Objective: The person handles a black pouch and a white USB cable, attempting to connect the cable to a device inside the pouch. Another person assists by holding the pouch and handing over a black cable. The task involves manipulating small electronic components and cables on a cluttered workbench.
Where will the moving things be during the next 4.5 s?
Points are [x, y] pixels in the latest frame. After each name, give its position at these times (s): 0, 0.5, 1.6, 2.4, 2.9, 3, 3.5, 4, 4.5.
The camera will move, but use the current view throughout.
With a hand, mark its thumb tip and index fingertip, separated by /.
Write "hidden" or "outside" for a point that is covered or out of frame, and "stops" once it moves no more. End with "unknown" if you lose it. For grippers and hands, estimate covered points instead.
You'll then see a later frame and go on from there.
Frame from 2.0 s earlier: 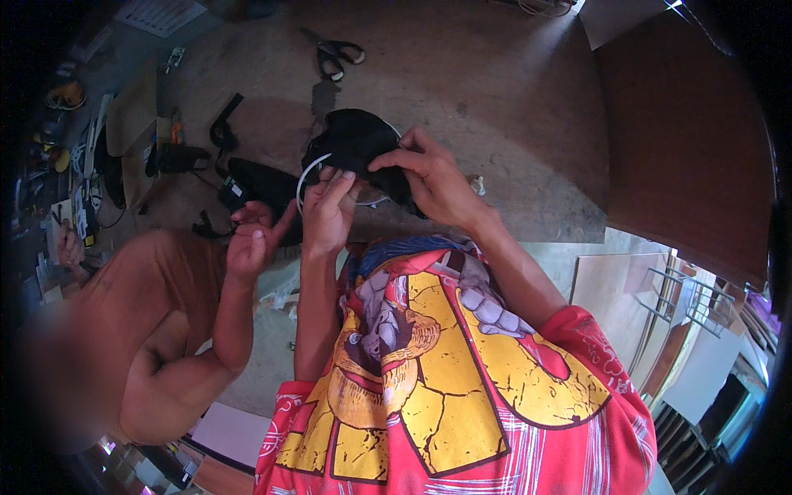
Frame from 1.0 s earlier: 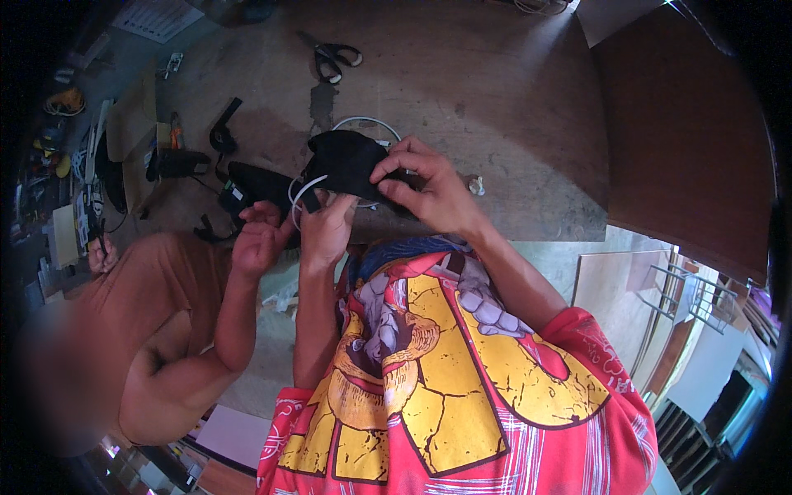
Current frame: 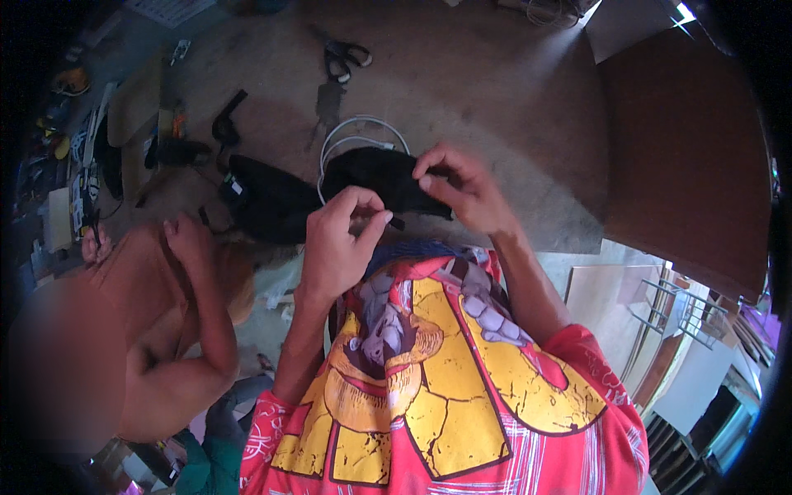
black fabric pouch with device: [381, 177] [381, 187] [382, 173] [403, 193] [399, 190] [392, 188] [401, 168] [369, 168] [373, 167]
white USB cable: [322, 173] [321, 167] [324, 172] [328, 165] [325, 169] [324, 170] [321, 172] [301, 191] [307, 181]
left hand: [386, 215]/[376, 204] [359, 227]/[362, 215] [377, 205]/[368, 207] [357, 196]/[354, 196] [387, 216]/[369, 192] [384, 212]/[363, 190] [404, 208]/[385, 184] [386, 205]/[373, 195] [378, 207]/[373, 199]
right hand: [416, 196]/[415, 176] [423, 205]/[410, 172] [401, 199]/[409, 186] [420, 187]/[421, 180] [413, 185]/[415, 167] [411, 177]/[418, 155] [430, 203]/[433, 195] [410, 184]/[417, 180] [399, 191]/[403, 186]

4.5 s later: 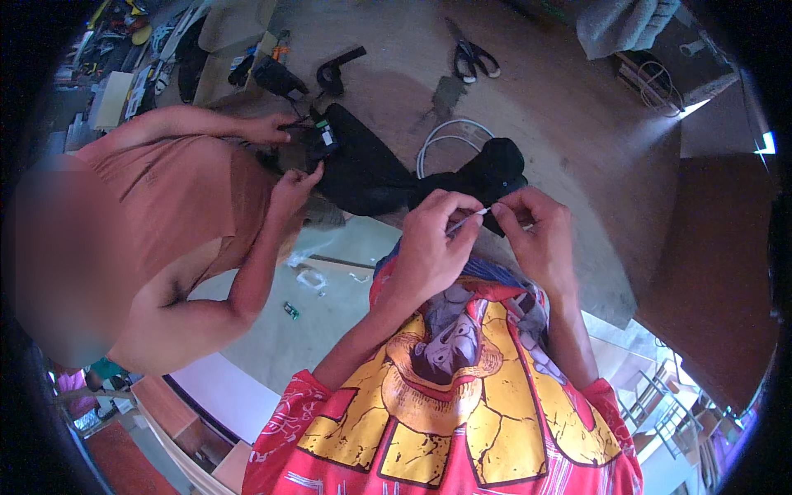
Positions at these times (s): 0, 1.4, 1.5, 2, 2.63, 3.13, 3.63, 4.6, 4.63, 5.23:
white USB cable: [418, 163] [433, 168] [433, 167] [435, 168] [435, 167] [440, 171] [433, 172] stops
left hand: [478, 216]/[475, 206] [469, 219]/[466, 207] [467, 219]/[464, 209] [468, 205]/[470, 180] [453, 214]/[450, 197] [458, 214]/[456, 199] [461, 208]/[456, 195] [464, 223]/[466, 199] [464, 224]/[465, 200] [467, 212]/[456, 200]
right hand: [499, 209]/[503, 206] [492, 220]/[497, 213] [489, 222]/[494, 214] [487, 216]/[497, 202] [486, 198]/[480, 199] [484, 203]/[485, 193] [488, 209]/[485, 206] [484, 203]/[483, 201] [483, 204]/[481, 202] [490, 200]/[488, 197]

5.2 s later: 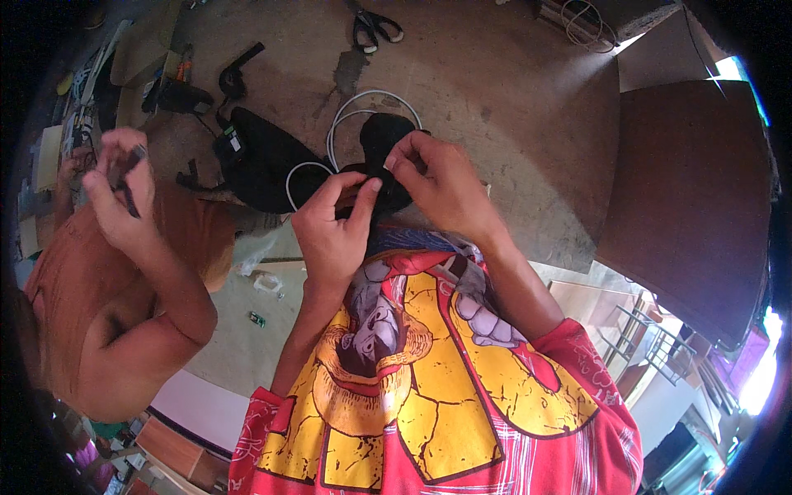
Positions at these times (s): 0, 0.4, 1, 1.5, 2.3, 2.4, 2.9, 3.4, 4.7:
black fabric pouch with device: [380, 156] [379, 159] [382, 168] [383, 161] [383, 162] [383, 161] [381, 163] [368, 170] [351, 167]
left hand: [375, 183]/[362, 173] [383, 199]/[369, 183] [369, 197]/[361, 186] [368, 197]/[363, 186] [380, 183]/[361, 201] [378, 186]/[363, 193] [362, 180]/[360, 178] [327, 167]/[332, 171] [365, 208]/[361, 200]
right hand: [396, 165]/[397, 162] [399, 165]/[401, 159] [382, 186]/[375, 162] [388, 181]/[389, 162] [398, 192]/[402, 191] [399, 194]/[401, 191] [391, 211]/[383, 191] [364, 221]/[363, 199] [382, 152]/[371, 164]

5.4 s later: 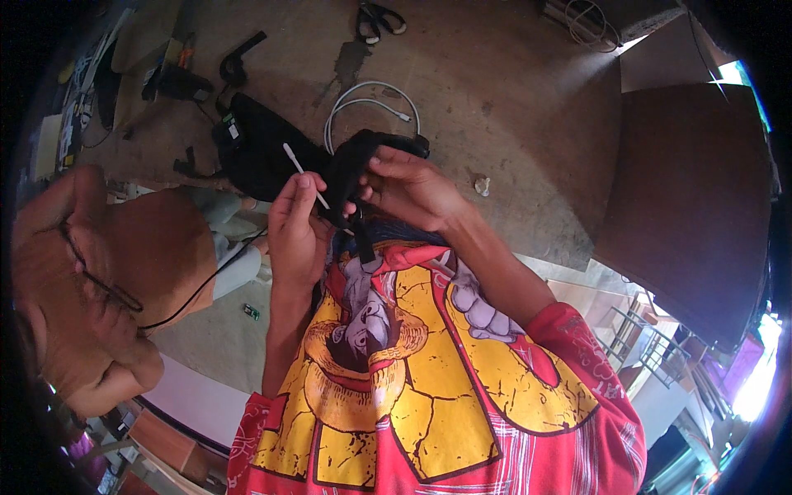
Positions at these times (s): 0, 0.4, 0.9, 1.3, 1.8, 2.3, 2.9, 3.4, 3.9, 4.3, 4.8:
black fabric pouch with device: [355, 165] [357, 163] [363, 154] [363, 148] [382, 165] [391, 164] [394, 163] [393, 166] [405, 164] [400, 164] [394, 172]
white USB cable: [327, 136] [328, 129] [332, 116] [336, 105] [329, 127] [332, 125] [338, 116] [338, 118] [343, 115] [345, 115] [340, 129]
left hand: [305, 177]/[320, 186] [282, 172]/[300, 171] [323, 188]/[338, 196] [305, 188]/[320, 186] [328, 183]/[342, 150] [346, 181]/[354, 157] [367, 217]/[372, 192] [367, 224]/[370, 204] [349, 225]/[349, 213] [347, 217]/[347, 208] [370, 228]/[373, 213]
right hand: [373, 156]/[368, 158] [394, 161]/[383, 168] [396, 152]/[390, 158] [414, 157]/[407, 165] [400, 184]/[389, 184] [401, 198]/[383, 184] [412, 216]/[396, 191] [405, 224]/[389, 202] [394, 234]/[381, 209] [390, 234]/[374, 208] [400, 224]/[383, 210]

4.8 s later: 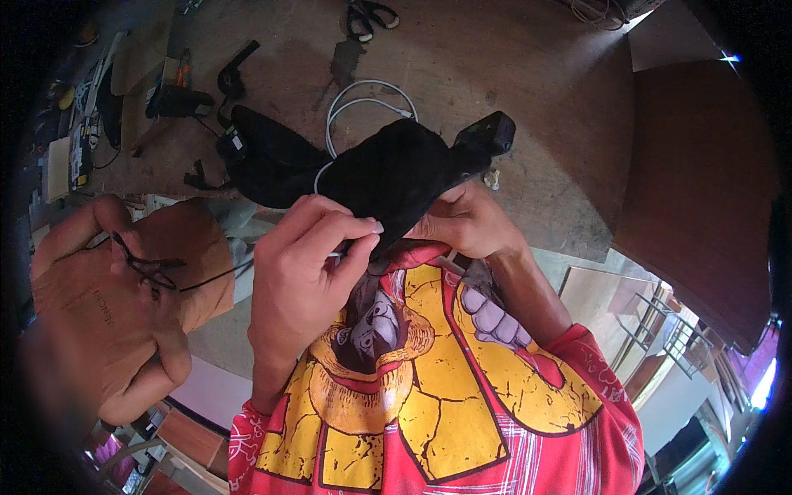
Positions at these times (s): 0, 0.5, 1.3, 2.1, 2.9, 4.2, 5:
black fabric pouch with device: [394, 177] [394, 173] [393, 167] [379, 173] [385, 173] [384, 178] [386, 201]
left hand: [368, 238]/[369, 224] [374, 223]/[366, 219] [397, 233]/[393, 203] [383, 199]/[377, 183] [379, 208]/[378, 175] [378, 199]/[370, 185] [369, 199]/[377, 179]
right hand: [402, 230]/[385, 215] [408, 214]/[390, 203] [421, 209]/[419, 212] [410, 203]/[414, 193] [404, 199]/[410, 192] [402, 186]/[407, 175] [387, 200]/[384, 183]

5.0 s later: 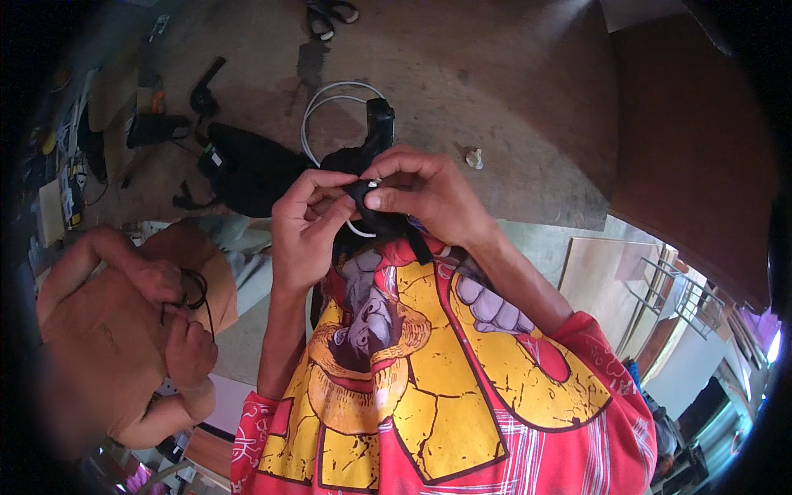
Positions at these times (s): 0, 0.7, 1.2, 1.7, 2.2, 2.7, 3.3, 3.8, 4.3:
black fabric pouch with device: [366, 198] [380, 209] [380, 210] [376, 201] [336, 194] [335, 204] [334, 207] [322, 214] [331, 211]
white USB cable: [304, 141] [299, 143] [300, 145] [298, 146] [274, 148] [273, 142] [258, 148] [266, 138] [265, 142]
left hand: [350, 199]/[354, 177] [364, 215]/[370, 197] [367, 213]/[371, 195] [362, 201]/[372, 183] [311, 180]/[299, 165] [307, 203]/[295, 191] [290, 215]/[255, 207] [301, 207]/[276, 195] [310, 203]/[289, 189]
right hand: [367, 197]/[363, 181] [389, 194]/[380, 199] [385, 200]/[378, 197] [382, 190]/[377, 187] [340, 174]/[342, 165] [337, 198]/[344, 191] [342, 176]/[328, 137] [342, 206]/[328, 198] [339, 185]/[339, 175]

